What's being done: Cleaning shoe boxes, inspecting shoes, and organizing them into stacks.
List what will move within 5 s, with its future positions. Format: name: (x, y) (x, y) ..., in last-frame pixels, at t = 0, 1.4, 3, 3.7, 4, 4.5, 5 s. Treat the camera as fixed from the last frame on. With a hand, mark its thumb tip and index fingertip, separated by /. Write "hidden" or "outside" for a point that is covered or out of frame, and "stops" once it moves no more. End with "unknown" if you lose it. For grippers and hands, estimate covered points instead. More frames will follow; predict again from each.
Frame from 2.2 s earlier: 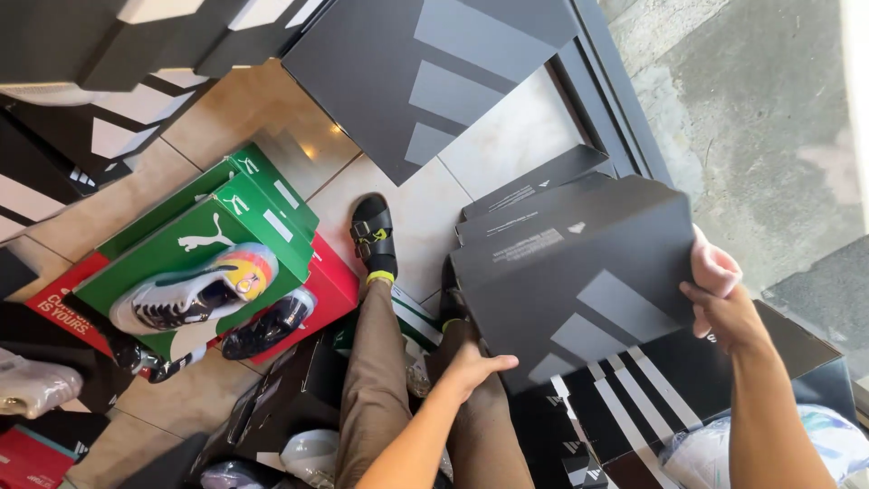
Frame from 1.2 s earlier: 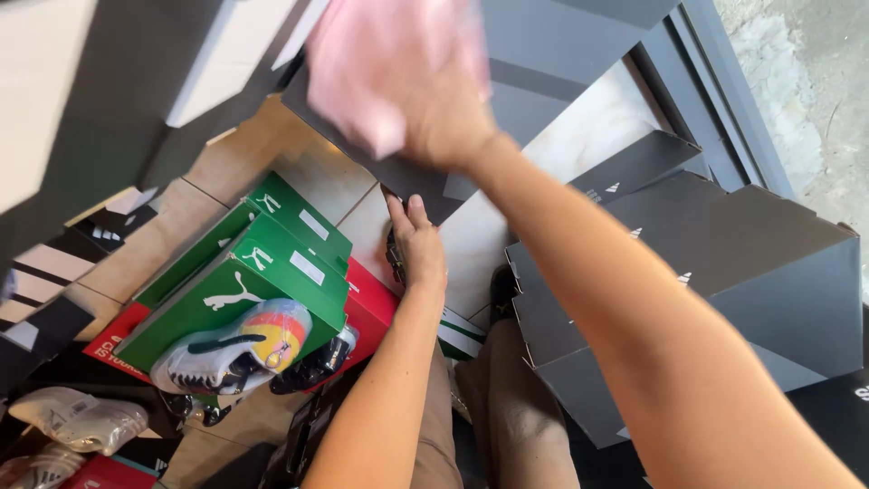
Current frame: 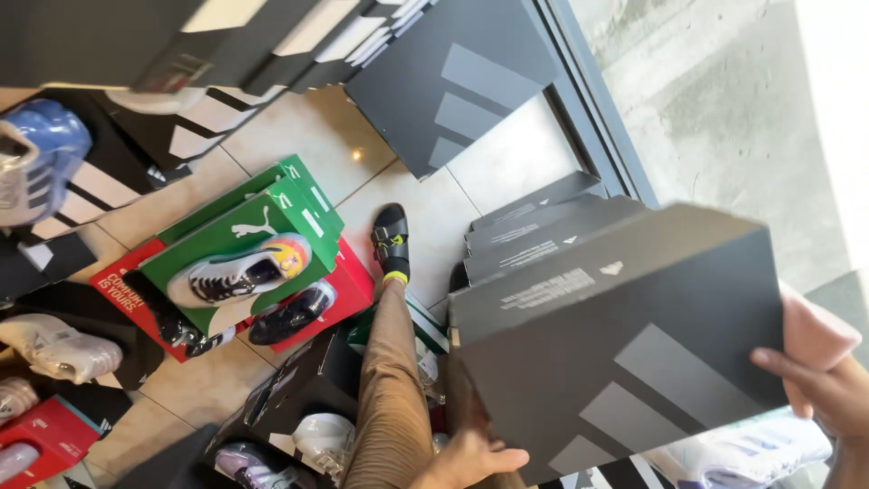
pink cleaning cloth: (812, 337) (544, 122) outside (850, 415) outside outside (719, 363)
black shoe box with grey logo: (622, 353) (544, 317) hidden hidden hidden hidden hidden
black shoe box with grey logo: (455, 82) (439, 122) (702, 390) (720, 451) (772, 466) (754, 459) (713, 397)
left hand: (518, 457)/(516, 437) (338, 143)/(353, 151) (531, 486)/(507, 430) (528, 410)/(482, 355) (493, 373)/(498, 327) (482, 375)/(496, 304) (510, 396)/(511, 321)
right hand: (759, 357)/(773, 335) (522, 89)/(535, 107) outside (773, 399)/(839, 383) outside outside (697, 371)/(734, 357)

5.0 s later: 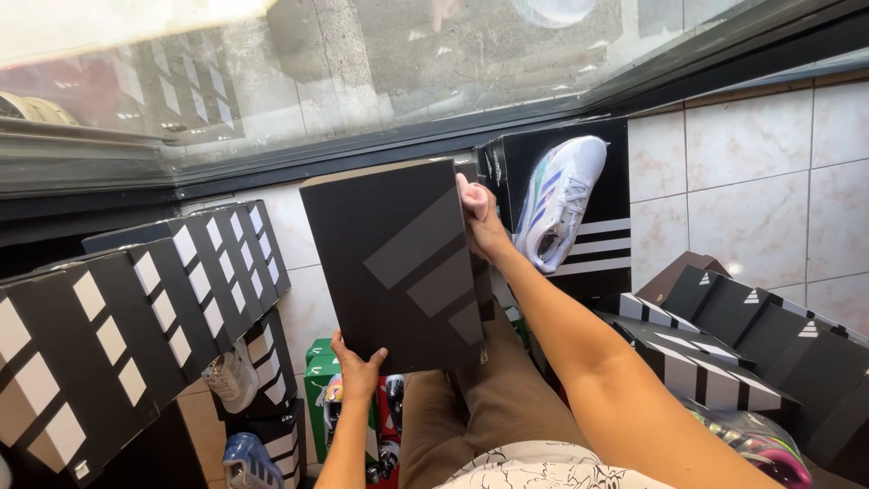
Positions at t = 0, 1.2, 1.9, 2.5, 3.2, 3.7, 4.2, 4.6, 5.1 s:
pink cleaning cloth: (472, 198) (480, 191) (454, 176) (363, 221) (251, 369) outside (393, 320) (535, 325) (240, 278)
black shoe box with grey logo: (394, 265) (402, 286) (436, 261) (423, 265) stops
white sneaker with dark stripes and yellow heel accent: (13, 360) (13, 360) (13, 360) (13, 360) (25, 332) outside (347, 357) (425, 266) (429, 290)
left hand: (381, 351)/(339, 329) (377, 329)/(346, 295) (362, 285)/(366, 270) (362, 352)/(364, 344) outside outside (305, 440)/(279, 438) (426, 345)/(398, 337) (215, 426)/(224, 421)
right hand: (467, 218)/(476, 184) (478, 182)/(480, 175) (438, 198)/(435, 168) (354, 235)/(338, 216) (248, 360)/(252, 357) outside (395, 318)/(410, 296) (545, 299)/(556, 307) (234, 263)/(244, 270)

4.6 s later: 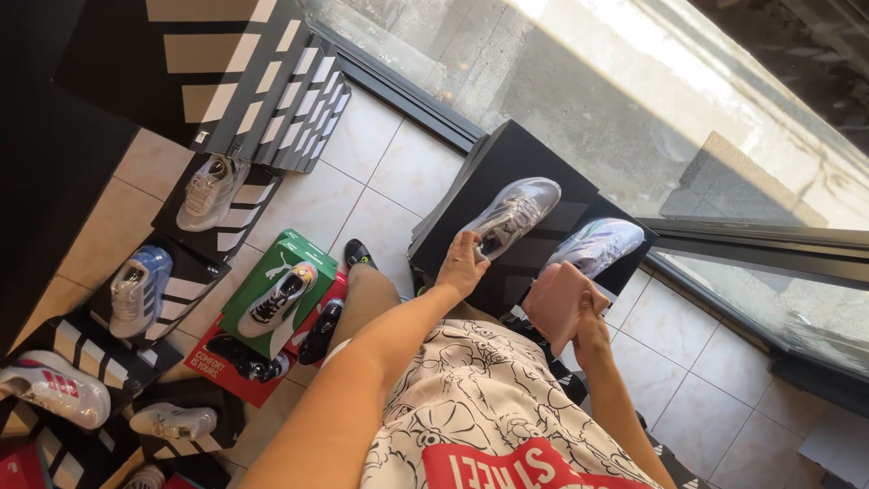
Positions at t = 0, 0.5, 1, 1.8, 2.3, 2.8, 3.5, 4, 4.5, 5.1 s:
pink cleaning cloth: (559, 302) (499, 114) (110, 5) (247, 72) (350, 35) (479, 158) (473, 167) (412, 118) (191, 9) outside
black shoe box with white logo: (176, 61) (176, 61) (203, 31) (222, 36) (276, 113) (354, 203) (411, 174) stops
black shoe box with white logo: hidden hidden hidden hidden (220, 43) (220, 43) (220, 43) (220, 43) (252, 66) (255, 64)
left hand: (487, 263)/(476, 243) (282, 203)/(281, 207) (180, 118)/(154, 124) (201, 122)/(166, 118) (212, 162)/(227, 176) (328, 224)/(349, 241) (397, 219)/(371, 237) (220, 192)/(227, 191) (240, 135)/(227, 144) (229, 122)/(217, 132)
right hand: (589, 284)/(577, 301) (517, 103)/(505, 112) outside (276, 101)/(250, 80) (318, 22)/(328, 27) (467, 189)/(466, 144) (459, 184)/(466, 161) (402, 136)/(393, 113) (194, 54)/(167, 14) (254, 31)/outside

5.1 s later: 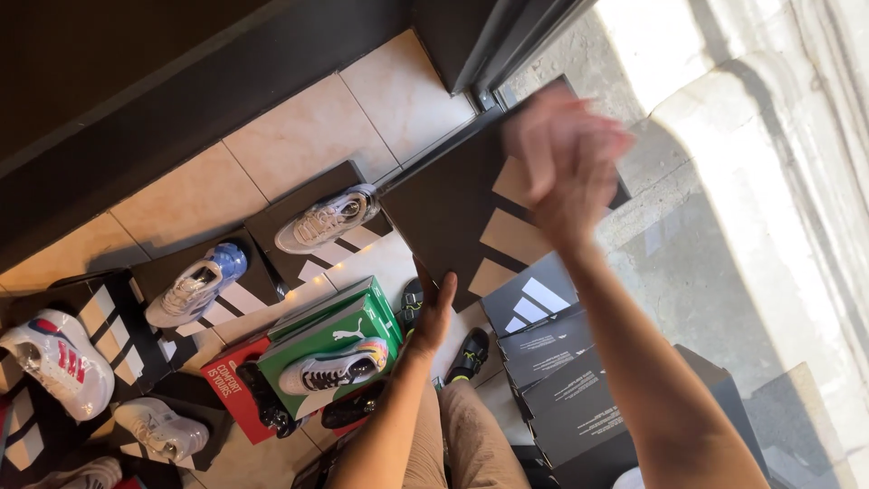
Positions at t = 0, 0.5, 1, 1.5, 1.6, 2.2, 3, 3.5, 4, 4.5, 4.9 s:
pink cleaning cloth: (563, 136) (647, 354) (596, 404) (598, 399) (604, 395) (428, 208) (574, 168) (561, 396) (535, 444) (577, 190) (485, 144)
black shoe box with white logo: (500, 197) (494, 399) (511, 300) (532, 302) (532, 302) (532, 302) (532, 302) (532, 302) (532, 302) hidden hidden
black shoe box with white logo: hidden (493, 200) (493, 200) (493, 200) (493, 200) (497, 186) (479, 205) (479, 361) (539, 318) (522, 306) (522, 306)
left hand: (457, 272)/(419, 250) (455, 463)/(439, 418) (522, 332)/(491, 341) (466, 349)/(436, 346) (450, 327)/(427, 322) (458, 271)/(435, 248) (433, 249)/(429, 237) (461, 404)/(437, 379) (510, 341)/(474, 325) (437, 234)/(409, 223) (436, 241)/(426, 235)
right hand: (532, 179)/(554, 135) (632, 356)/(633, 322) (588, 414)/(609, 397) (597, 414)/(610, 392) (604, 407)/(610, 383) (430, 242)/(400, 228) (562, 177)/(567, 161) (574, 399)/(569, 392) (544, 459)/(535, 437) (567, 207)/(565, 187) (475, 170)/(470, 148)

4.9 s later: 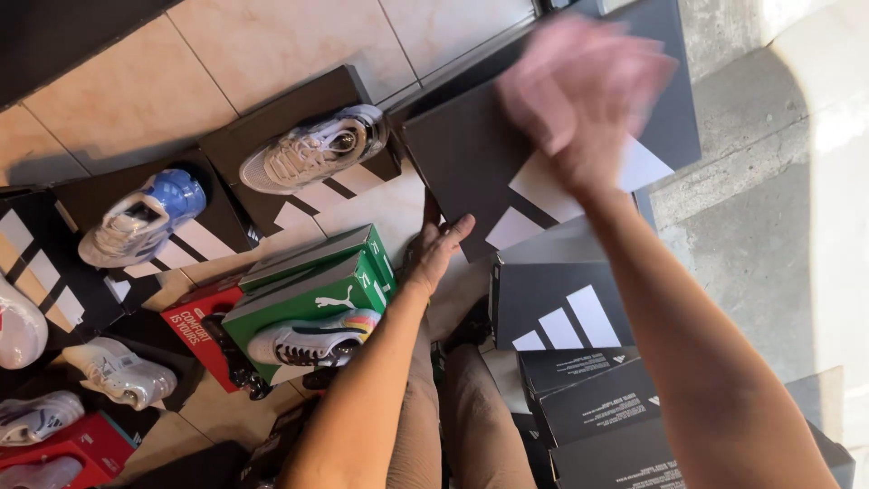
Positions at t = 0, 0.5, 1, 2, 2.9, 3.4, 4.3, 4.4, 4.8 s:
pink cleaning cloth: (581, 75) (710, 72) (724, 326) (438, 154) (643, 128) (752, 387) outside outside outside
black shoe box with white logo: (543, 136) (545, 144) (580, 332) (582, 344) (582, 344) hidden hidden hidden hidden
black shoe box with white logo: hidden hidden (516, 133) (516, 133) (500, 177) (588, 381) (598, 357) stops
left hand: (472, 224)/(454, 206) (471, 216)/(455, 182) (512, 392)/(504, 363) (444, 220)/(423, 191) (439, 241)/(426, 221) (533, 455)/(504, 429) outside/(285, 482) (310, 473)/(306, 445) (363, 309)/(356, 272)
right hand: (553, 118)/(551, 78) (664, 81)/(689, 74) (694, 324)/(703, 306) (448, 197)/(418, 166) (623, 129)/(616, 130) (721, 394)/(749, 357) outside outside outside

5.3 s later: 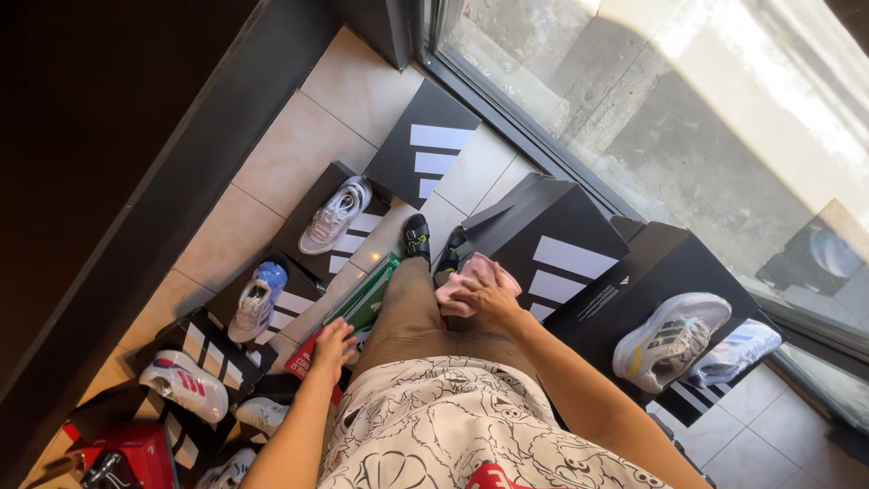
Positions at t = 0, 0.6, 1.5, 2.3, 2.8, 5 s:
pink cleaning cloth: (475, 285) (480, 269) (453, 158) (410, 145) (477, 112) (486, 119)
black shoe box with white logo: hidden hidden hidden hidden (389, 144) (427, 158)
left hand: (343, 323)/(338, 317) (353, 308)/(351, 300) (384, 252)/(382, 246) (410, 210)/(403, 207) (404, 185)/(411, 190) (383, 173)/(388, 184)
right hand: (473, 313)/(451, 294) (488, 289)/(474, 264) (462, 152)/(461, 139) (426, 173)/(412, 159) (462, 117)/(468, 117) (484, 120)/(484, 125)

